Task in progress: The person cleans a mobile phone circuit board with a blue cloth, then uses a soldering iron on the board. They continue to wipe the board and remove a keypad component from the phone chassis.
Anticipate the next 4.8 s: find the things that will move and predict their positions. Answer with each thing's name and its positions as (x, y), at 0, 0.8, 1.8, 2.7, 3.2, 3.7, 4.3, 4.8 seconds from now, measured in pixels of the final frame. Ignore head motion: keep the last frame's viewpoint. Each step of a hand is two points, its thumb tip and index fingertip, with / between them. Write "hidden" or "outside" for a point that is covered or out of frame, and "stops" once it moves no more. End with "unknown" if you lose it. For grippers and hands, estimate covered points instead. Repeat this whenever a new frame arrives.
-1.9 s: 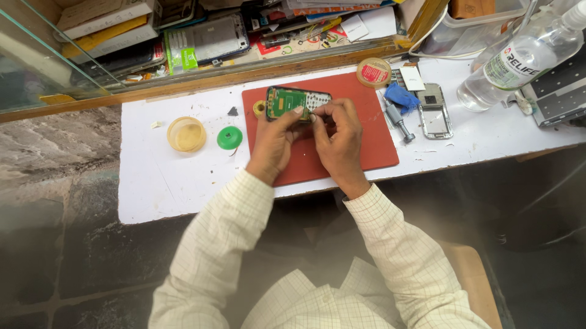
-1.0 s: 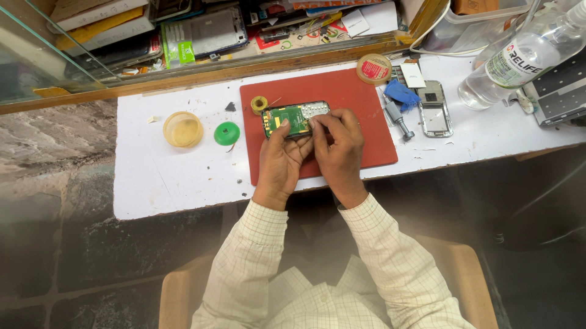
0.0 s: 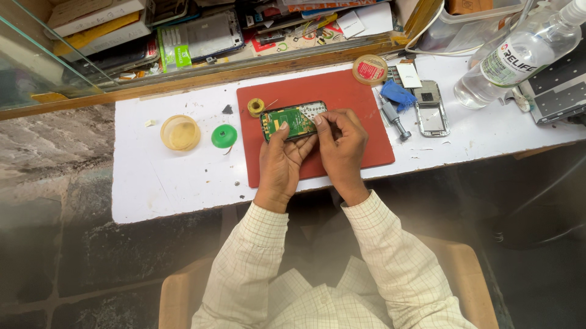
right hand: (318, 118)/(320, 118) (306, 118)/(310, 116) (308, 115)/(311, 106) (315, 109)/(316, 109) stops

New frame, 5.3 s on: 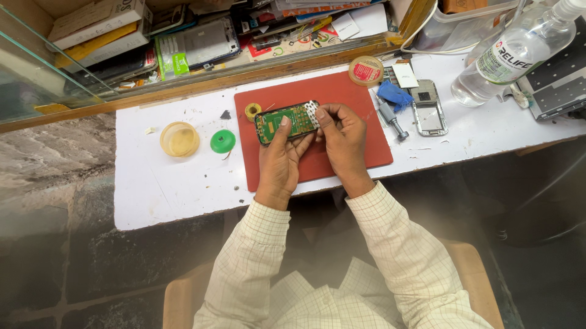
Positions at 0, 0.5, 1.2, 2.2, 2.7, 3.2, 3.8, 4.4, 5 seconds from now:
green phone circuit board in black chassis: (287, 123) (285, 123) (287, 125) (285, 125) (284, 125) (282, 125) (281, 126) (305, 132) (304, 125)
white dotted keypad membrane: (311, 113) (313, 113) (312, 113) (315, 112) (317, 112) (318, 112) (319, 112) (330, 108) (313, 96)
left hand: (284, 119)/(290, 112) (282, 120)/(289, 113) (296, 122)/(293, 112) (293, 122)/(293, 111) (291, 122)/(293, 112) (289, 123)/(292, 114) (288, 122)/(292, 114) (275, 140)/(295, 118) (307, 101)/(307, 83)
right hand: (318, 111)/(316, 112) (322, 111)/(318, 111) (319, 112)/(320, 110) (315, 116)/(315, 115) (318, 115)/(317, 113) (321, 114)/(320, 113) (323, 113)/(321, 112) (328, 107)/(331, 102) (316, 111)/(318, 96)

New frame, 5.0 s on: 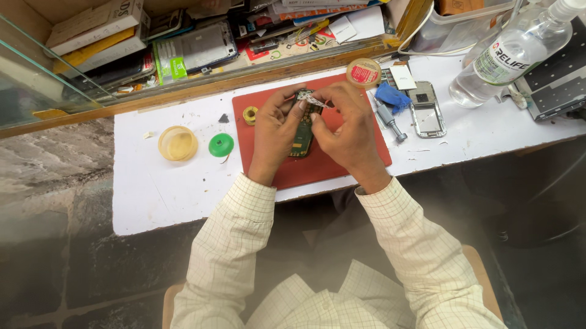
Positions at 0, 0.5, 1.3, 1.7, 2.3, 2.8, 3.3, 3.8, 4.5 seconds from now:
white dotted keypad membrane: (310, 99) (304, 94) (312, 95) (314, 97) (318, 99) (321, 99) (323, 99) stops
right hand: (314, 113)/(315, 99) (302, 105)/(305, 99) (316, 100)/(318, 93) (320, 100)/(322, 94) (327, 99)/(327, 93) (332, 99)/(331, 92) (336, 97)/(334, 92) (339, 98)/(336, 93) (342, 97)/(339, 94)

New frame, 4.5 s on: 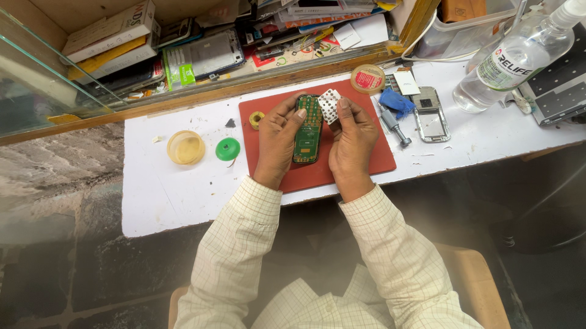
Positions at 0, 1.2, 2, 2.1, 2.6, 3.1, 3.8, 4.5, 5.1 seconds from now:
green phone circuit board in black chassis: (308, 130) (308, 130) (309, 134) (311, 139) (317, 152) (315, 149) (315, 155) stops
white dotted keypad membrane: (330, 105) (335, 105) (356, 108) (363, 111) (361, 112) (346, 106) stops
left hand: (304, 110)/(305, 93) (303, 110)/(304, 93) (305, 113)/(309, 97) (310, 118)/(317, 103) (336, 140)/(345, 131) (312, 173)/(311, 138) (307, 176)/(305, 142) stops
right hand: (345, 103)/(342, 100) (352, 102)/(348, 100) (364, 105)/(369, 100) (371, 110)/(374, 104) (368, 101)/(361, 96) (348, 94)/(345, 91) (357, 78)/(356, 75) (574, 90)/outside (505, 67)/(542, 46)

